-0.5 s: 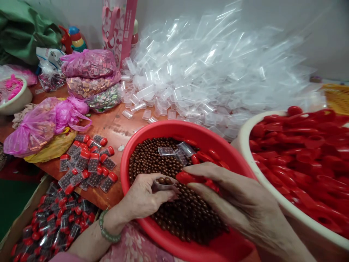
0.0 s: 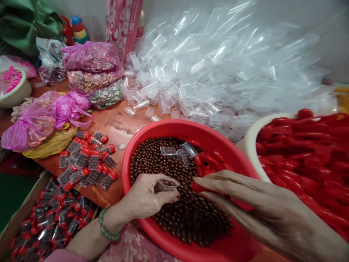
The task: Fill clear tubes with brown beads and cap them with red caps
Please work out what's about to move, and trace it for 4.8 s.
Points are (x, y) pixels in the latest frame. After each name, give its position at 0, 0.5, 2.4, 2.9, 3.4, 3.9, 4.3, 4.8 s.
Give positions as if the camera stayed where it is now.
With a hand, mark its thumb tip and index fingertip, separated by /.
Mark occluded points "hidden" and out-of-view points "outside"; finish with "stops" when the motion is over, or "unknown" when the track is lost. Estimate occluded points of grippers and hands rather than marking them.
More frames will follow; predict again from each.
clear plastic tube: (166, 187) (164, 187) hidden (109, 165) hidden hidden hidden hidden
red plastic cap: (198, 187) (168, 180) hidden (115, 172) hidden hidden hidden hidden
clear plastic tube: (189, 150) (189, 150) (189, 150) (185, 146) (176, 157) (165, 165) (153, 175) (161, 184)
left hand: (184, 197)/(184, 189) (192, 203)/(190, 204) unknown
right hand: (205, 193)/(190, 183) (172, 186)/(164, 180) (149, 187)/(142, 167) (185, 149)/(189, 144) (177, 162)/(170, 154) (160, 180)/(148, 175) (151, 185)/(145, 174) (165, 196)/(156, 175)

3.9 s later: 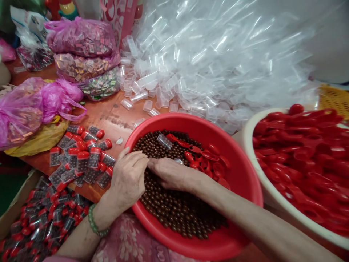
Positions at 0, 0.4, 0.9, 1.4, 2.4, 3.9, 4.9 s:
clear plastic tube: (165, 161) (154, 172) (167, 185) (164, 172) (164, 175) (160, 172) (156, 172)
red plastic cap: hidden hidden hidden hidden (195, 153) (167, 166) (175, 166)
left hand: (142, 165)/(151, 161) (147, 179)/(148, 152) (175, 195)/(179, 181) (171, 182)/(172, 166) (170, 177)/(170, 174) (169, 177)/(169, 174) (167, 170)/(168, 161)
right hand: (158, 175)/(146, 171) (152, 184)/(145, 172) (171, 198)/(159, 175) (176, 187)/(184, 190) (190, 164)/(193, 167) (171, 171)/(158, 167) (182, 171)/(182, 158)

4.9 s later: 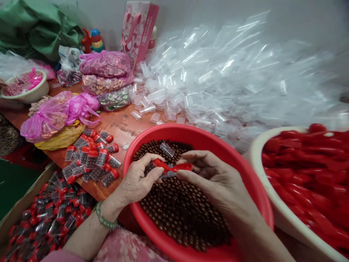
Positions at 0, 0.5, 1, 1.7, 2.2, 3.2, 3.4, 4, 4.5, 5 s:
clear plastic tube: (154, 170) (155, 169) (156, 174) (110, 157) hidden hidden hidden hidden hidden hidden
red plastic cap: (171, 167) (162, 163) (159, 167) (115, 151) hidden hidden hidden hidden hidden hidden
clear plastic tube: (167, 150) (167, 150) (167, 150) (167, 150) (171, 146) (174, 188) (164, 180) (166, 177) (160, 171) (158, 170)
red plastic cap: hidden hidden hidden hidden hidden hidden hidden (189, 168) (184, 164) (169, 172)
left hand: (164, 169)/(166, 163) (166, 171)/(173, 159) (166, 174)/(176, 164) (117, 155)/(120, 145) (127, 158)/(131, 148) (170, 194)/(171, 185) (168, 183)/(175, 182) (169, 184)/(175, 182) (166, 176)/(167, 171) (165, 176)/(166, 170)
right hand: (176, 170)/(177, 159) (149, 184)/(160, 154) (152, 182)/(156, 160) (167, 160)/(163, 151) (165, 151)/(164, 143) (161, 173)/(172, 179) (160, 175)/(168, 184) (200, 165)/(189, 165) (187, 166)/(179, 166) (171, 178)/(168, 179)

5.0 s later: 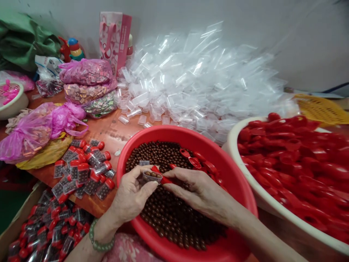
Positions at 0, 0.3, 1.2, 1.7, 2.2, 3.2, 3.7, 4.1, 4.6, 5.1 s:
clear plastic tube: (152, 177) (158, 184) (152, 178) (154, 177) (156, 177) (156, 180) (156, 178) (155, 180) (154, 181) (154, 174)
red plastic cap: (162, 177) (161, 175) (158, 170) (174, 172) (171, 173) (165, 175) (169, 172) (169, 181) (168, 177) (171, 161)
left hand: (159, 183)/(159, 176) (163, 189)/(166, 183) (163, 183)/(165, 178) (161, 180)/(161, 178) (162, 183)/(162, 182) (160, 185)/(162, 183) (160, 183)/(162, 180) (159, 185)/(163, 184) (161, 185)/(163, 184) (153, 170)/(162, 169)
right hand: (165, 183)/(162, 183) (167, 185)/(151, 172) (163, 172)/(149, 165) (181, 176)/(164, 166) unknown

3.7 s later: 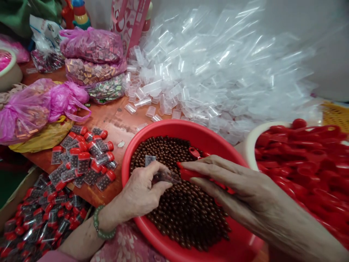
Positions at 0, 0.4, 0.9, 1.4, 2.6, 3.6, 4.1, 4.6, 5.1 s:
clear plastic tube: (168, 178) (165, 179) (165, 181) (169, 174) (165, 175) (139, 180) hidden hidden hidden
red plastic cap: (188, 174) (181, 181) (185, 179) (191, 161) (168, 163) (142, 170) hidden hidden hidden
left hand: (170, 183)/(172, 179) (169, 184)/(173, 183) (172, 184)/(173, 183) (169, 170)/(176, 168) (174, 186)/(182, 177) (150, 178)/(151, 161) (98, 157)/(96, 143) (139, 164)/(148, 154) (135, 163)/(151, 150)
right hand: (196, 178)/(176, 167) (196, 184)/(173, 179) (192, 183)/(176, 174) (191, 163)/(184, 152) (162, 178)/(162, 152) (144, 188)/(142, 155) (154, 165)/(155, 160) (166, 150)/(160, 153) (147, 173)/(137, 171)

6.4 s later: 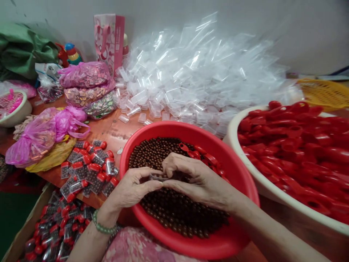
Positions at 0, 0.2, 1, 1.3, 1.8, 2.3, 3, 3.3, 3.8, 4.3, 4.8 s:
clear plastic tube: (158, 178) (157, 174) (156, 165) (150, 166) (150, 169) (149, 166) (154, 169) (154, 170) (152, 171) (153, 174) (146, 180)
red plastic cap: hidden hidden (175, 160) (178, 152) (176, 166) (163, 173) (166, 151) (156, 158) (154, 163) (155, 166) (144, 170)
left hand: (164, 184)/(170, 178) (162, 181)/(168, 174) (162, 173)/(164, 165) (162, 172)/(161, 165) (161, 172)/(159, 166) (163, 172)/(159, 165) (167, 179)/(166, 165) (168, 176)/(168, 171) (163, 173)/(165, 170) (164, 175)/(170, 178) (140, 163)/(149, 169)
right hand: (162, 179)/(173, 182) (169, 182)/(178, 183) (177, 161)/(174, 162) (180, 146)/(183, 141) (183, 165)/(186, 158) (169, 179)/(160, 173) (165, 152)/(162, 146) (157, 159)/(152, 154) (148, 186)/(146, 156) (153, 181)/(147, 156) (148, 182)/(140, 164)

